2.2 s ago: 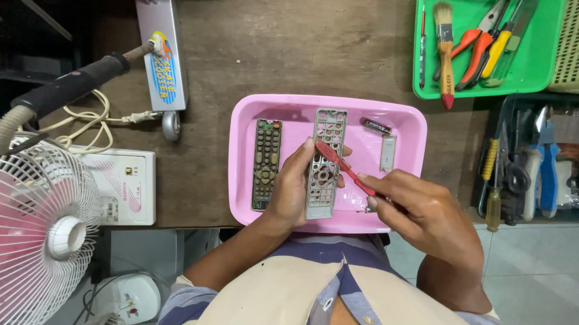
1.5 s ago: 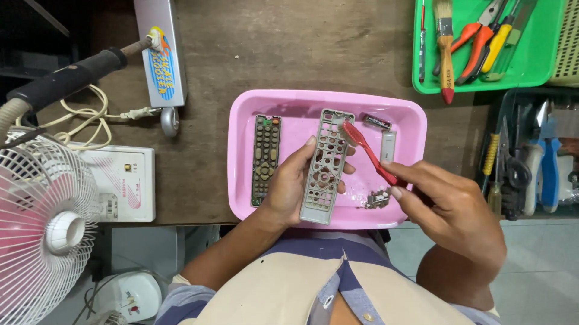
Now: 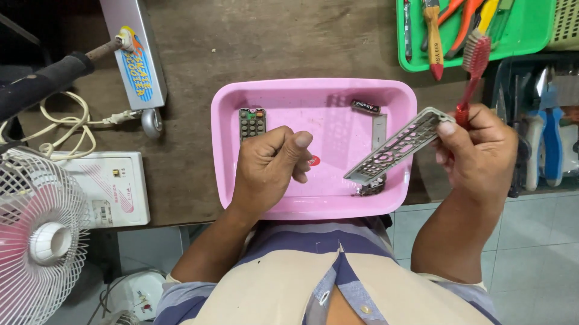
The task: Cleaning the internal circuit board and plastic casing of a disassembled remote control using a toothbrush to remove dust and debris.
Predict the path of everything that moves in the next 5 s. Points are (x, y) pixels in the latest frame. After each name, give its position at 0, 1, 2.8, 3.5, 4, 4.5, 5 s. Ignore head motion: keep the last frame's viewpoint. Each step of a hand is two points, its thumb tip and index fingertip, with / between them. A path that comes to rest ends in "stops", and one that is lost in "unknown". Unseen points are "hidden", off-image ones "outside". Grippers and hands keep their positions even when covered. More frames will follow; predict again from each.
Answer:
gray remote control faceplate: (400, 146) (213, 153) (272, 122) (242, 92) (302, 37) (344, 66) (351, 89)
red toothbrush: (467, 95) (335, 100) (334, 56) (417, 69) (456, 29) (436, 85) (420, 103)
pink plastic tray: (313, 149) (306, 148) (320, 157) (317, 132) stops
left hand: (305, 135)/(298, 166) (202, 132)/(225, 122) (244, 81)/(290, 88) (212, 52)/(261, 59) outside outside/(400, 35) (361, 9)/(408, 59)
right hand: (443, 122)/(447, 126) (351, 106)/(347, 96) (377, 73)/(392, 33) (409, 95)/(415, 75) (472, 48)/(466, 22) (444, 96)/(438, 81) (439, 111)/(420, 94)

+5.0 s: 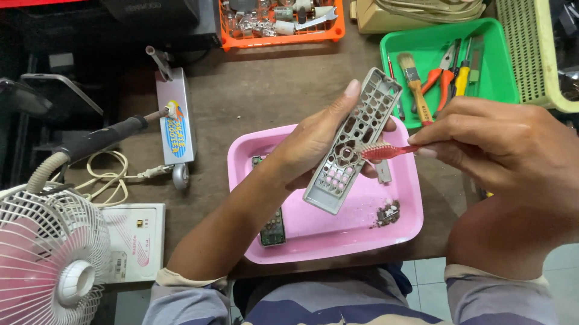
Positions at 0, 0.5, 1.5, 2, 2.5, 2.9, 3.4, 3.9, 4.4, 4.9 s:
gray remote control faceplate: (354, 141) (355, 167) (356, 164) (356, 163) (356, 164) (353, 163) (360, 168) (360, 170) (359, 160) (368, 149)
red toothbrush: (412, 149) (391, 169) (403, 164) (398, 165) (392, 167) (400, 162) (393, 171) (391, 173) (396, 154) (401, 158)
left hand: (355, 84)/(396, 118) (381, 113)/(386, 171) (380, 111)/(399, 164) (378, 110)/(394, 164) (379, 109)/(389, 164) (376, 107)/(399, 160) (383, 113)/(394, 171) (383, 115)/(396, 168) (372, 103)/(398, 150) (368, 102)/(396, 147)
right hand: (429, 154)/(411, 143) (399, 177)/(403, 162) (408, 171)/(423, 160) (405, 171)/(418, 162) (398, 172)/(415, 159) (407, 169)/(424, 157) (400, 174)/(414, 163) (399, 179)/(416, 166) (404, 161)/(416, 151) (409, 164)/(419, 154)

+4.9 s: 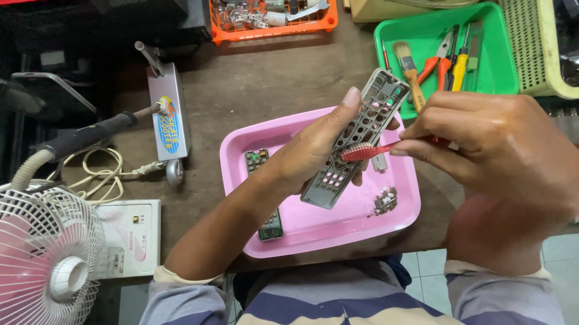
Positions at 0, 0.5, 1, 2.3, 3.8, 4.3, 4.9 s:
gray remote control faceplate: (356, 138) (355, 131) (357, 132) (312, 174) (320, 187) stops
red toothbrush: (391, 147) (395, 143) (398, 149) (371, 199) (354, 210) (347, 219) (360, 213)
left hand: (354, 90)/(387, 136) (343, 85)/(394, 116) (340, 89)/(392, 115) (284, 172)/(322, 151) (294, 179)/(328, 164) (293, 181)/(330, 166) (290, 174)/(328, 166)
right hand: (399, 153)/(410, 143) (399, 153)/(415, 146) (399, 154)/(415, 147) (379, 229)/(378, 194) (364, 236)/(360, 211) (354, 244)/(351, 216) (368, 236)/(364, 209)

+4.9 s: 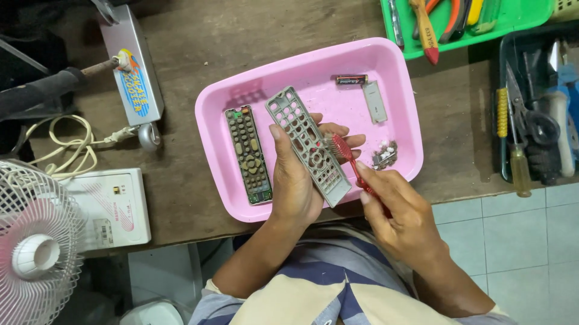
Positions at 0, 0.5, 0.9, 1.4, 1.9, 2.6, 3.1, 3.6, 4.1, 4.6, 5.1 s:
red toothbrush: (356, 171) (353, 177) (351, 182) (358, 177) (356, 178) (341, 174) (341, 173) (338, 174) (340, 179) (343, 174) (350, 171)
right hand: (365, 195)/(360, 166) (370, 209)/(359, 179) (371, 212)/(354, 181) (377, 209)/(361, 180) (373, 207)/(362, 180) (360, 197)/(345, 176) (359, 196)/(346, 176) (355, 197)/(340, 177) (356, 200)/(346, 178) (361, 196)/(350, 175) (364, 196)/(353, 177)

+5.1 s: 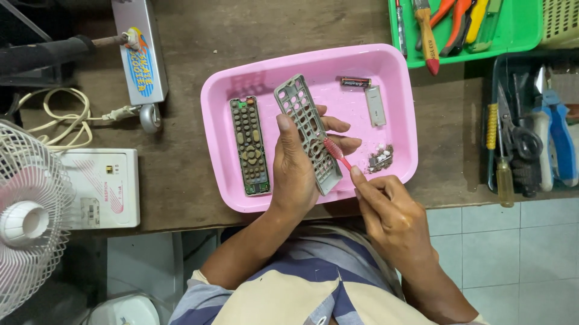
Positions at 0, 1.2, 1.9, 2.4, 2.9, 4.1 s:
gray remote control faceplate: (308, 135) (385, 108) (377, 105) (335, 136) (318, 111) (297, 61)
red toothbrush: (349, 167) (452, 135) (452, 122) (401, 142) (426, 115) (347, 31)
pink plastic tray: (309, 127) (309, 127) (309, 127) (309, 127) (303, 119) (297, 114)
left hand: (278, 119)/(325, 111) (311, 135)/(318, 163) (342, 147)/(340, 100) (324, 140)/(345, 109) (302, 115)/(333, 99) (275, 51)/(312, 46)
right hand: (360, 194)/(353, 172) (409, 160)/(415, 142) (413, 151)/(417, 133) (397, 168)/(389, 148) (407, 144)/(421, 129) (365, 76)/(358, 52)

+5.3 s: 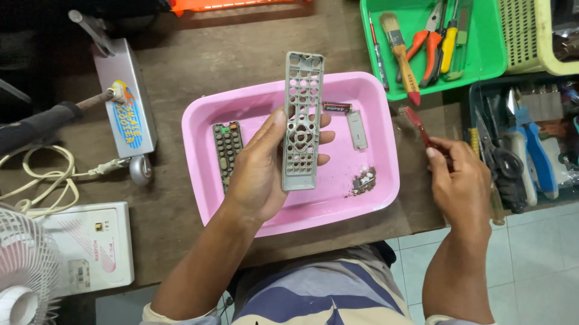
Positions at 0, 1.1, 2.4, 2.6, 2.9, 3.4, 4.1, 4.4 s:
gray remote control faceplate: (302, 121) (308, 129) (303, 123) (308, 125) (303, 126) (309, 129) stops
red toothbrush: (426, 140) (382, 138) stops
wooden paintbrush with red tip: (400, 57) (417, 57) (369, 154) (367, 157) (360, 160) (408, 110) (428, 131) (433, 74)
left hand: (281, 115)/(311, 102) (286, 119)/(321, 114) (284, 118)/(314, 117) (286, 118)/(317, 112) (280, 118)/(313, 115) (289, 122)/(321, 115) (297, 129)/(312, 102) (304, 135)/(317, 103)
right hand: (434, 151)/(431, 141) (416, 59)/(419, 53) (369, 173)/(369, 156) (384, 171)/(380, 155) (370, 182)/(367, 161) (427, 127)/(425, 105) (441, 132)/(438, 115) (434, 96)/(451, 75)

